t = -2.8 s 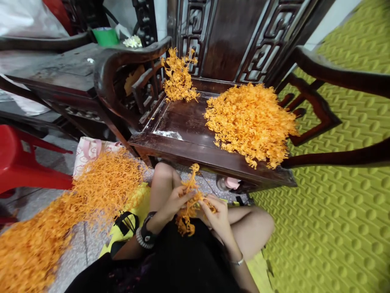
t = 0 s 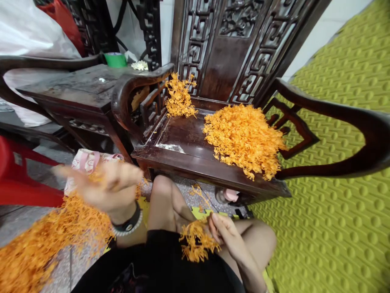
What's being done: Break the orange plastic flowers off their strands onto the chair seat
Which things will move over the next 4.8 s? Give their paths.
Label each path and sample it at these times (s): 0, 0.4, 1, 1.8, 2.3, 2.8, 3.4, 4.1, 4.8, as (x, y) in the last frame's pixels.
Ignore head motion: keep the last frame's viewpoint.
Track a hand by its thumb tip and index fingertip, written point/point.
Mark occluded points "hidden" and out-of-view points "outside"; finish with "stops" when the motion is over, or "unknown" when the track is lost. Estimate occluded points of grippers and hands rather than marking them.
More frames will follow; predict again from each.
orange plastic flower strand: (198, 234) (225, 234) (240, 225) (240, 230) (235, 259) (204, 237) (202, 225) (188, 207) (198, 222)
right hand: (213, 217)/(216, 238) (250, 216)/(238, 220) (266, 214)/(253, 217) (256, 198)/(248, 207) unknown

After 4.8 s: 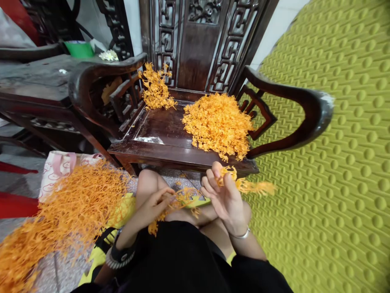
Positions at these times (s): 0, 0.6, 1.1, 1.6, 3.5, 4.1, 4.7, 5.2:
orange plastic flower strand: (175, 202) (179, 196) (204, 206) (211, 250) (176, 215) (189, 211) (188, 204) (202, 218)
handful of orange plastic flowers: (245, 183) (253, 183) (293, 185) (260, 185) hidden hidden hidden hidden
left hand: (175, 197)/(179, 198) (171, 184)/(173, 187) (184, 196)/(188, 180) (224, 214)/(222, 223) (182, 195)/(178, 217) (198, 183)/(198, 198) (202, 192)/(203, 197) (210, 197)/(204, 207)
right hand: (225, 172)/(220, 182) (252, 163)/(239, 174) (327, 172)/(287, 193) (261, 171)/(252, 193) (275, 151)/(266, 186) (233, 158)/(231, 187) (230, 165)/(229, 191) (237, 163)/(248, 190)

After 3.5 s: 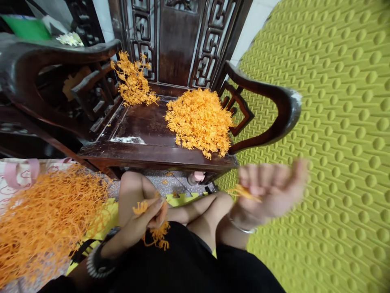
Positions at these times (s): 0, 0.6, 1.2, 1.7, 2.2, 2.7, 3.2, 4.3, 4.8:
orange plastic flower strand: (155, 224) (168, 218) (167, 210) (181, 225) (179, 240) (181, 229) (187, 235) (170, 214) (155, 209)
left hand: (162, 201)/(157, 224) (178, 187)/(179, 202) (182, 196)/(184, 200) (189, 202)/(184, 211) (154, 194)/(150, 210) (187, 196)/(183, 207) (185, 206)/(174, 221) (180, 195)/(175, 212) (139, 197)/(138, 222)
right hand: (250, 152)/(242, 187) (211, 159)/(211, 189) (209, 165)/(209, 193) (217, 162)/(227, 190) (290, 174)/(281, 209) (208, 162)/(211, 190) (215, 167)/(228, 201) (176, 187)/(176, 191) (311, 192)/(266, 209)

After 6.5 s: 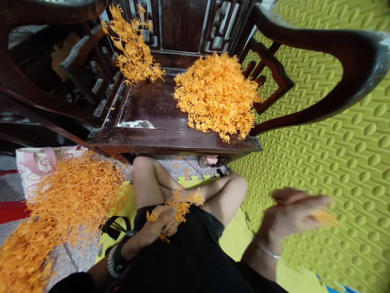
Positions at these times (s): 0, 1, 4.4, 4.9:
orange plastic flower strand: (177, 209) (162, 202) hidden hidden
left hand: (174, 206)/(164, 222) (166, 184)/(175, 185) unknown

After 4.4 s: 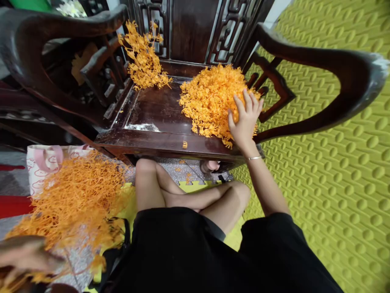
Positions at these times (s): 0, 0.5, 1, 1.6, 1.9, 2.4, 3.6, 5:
orange plastic flower strand: hidden (156, 209) (159, 205) (153, 200) (155, 194) (170, 194) (182, 214) (174, 233)
right hand: (229, 110)/(231, 98) (196, 159)/(202, 148) (189, 163)/(185, 160) (185, 170)/(187, 167) (196, 168)/(197, 170) (249, 102)/(253, 98) (174, 185)/(169, 181) (269, 87)/(265, 93)

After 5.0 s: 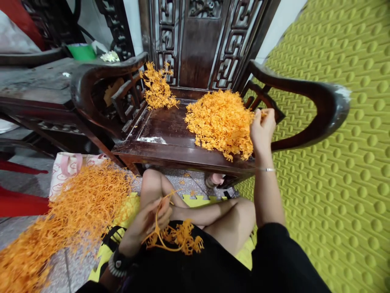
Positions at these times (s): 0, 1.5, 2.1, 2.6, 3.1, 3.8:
orange plastic flower strand: (172, 232) (159, 199) (182, 215) (175, 209) (196, 203) (175, 198)
left hand: (163, 199)/(157, 218) (146, 181)/(155, 162) (161, 190)/(175, 191) (162, 200)/(157, 213) (150, 198)/(144, 215) (119, 178)/(114, 170)
right hand: (256, 111)/(255, 115) (250, 104)/(258, 99) (178, 201)/(199, 198) unknown

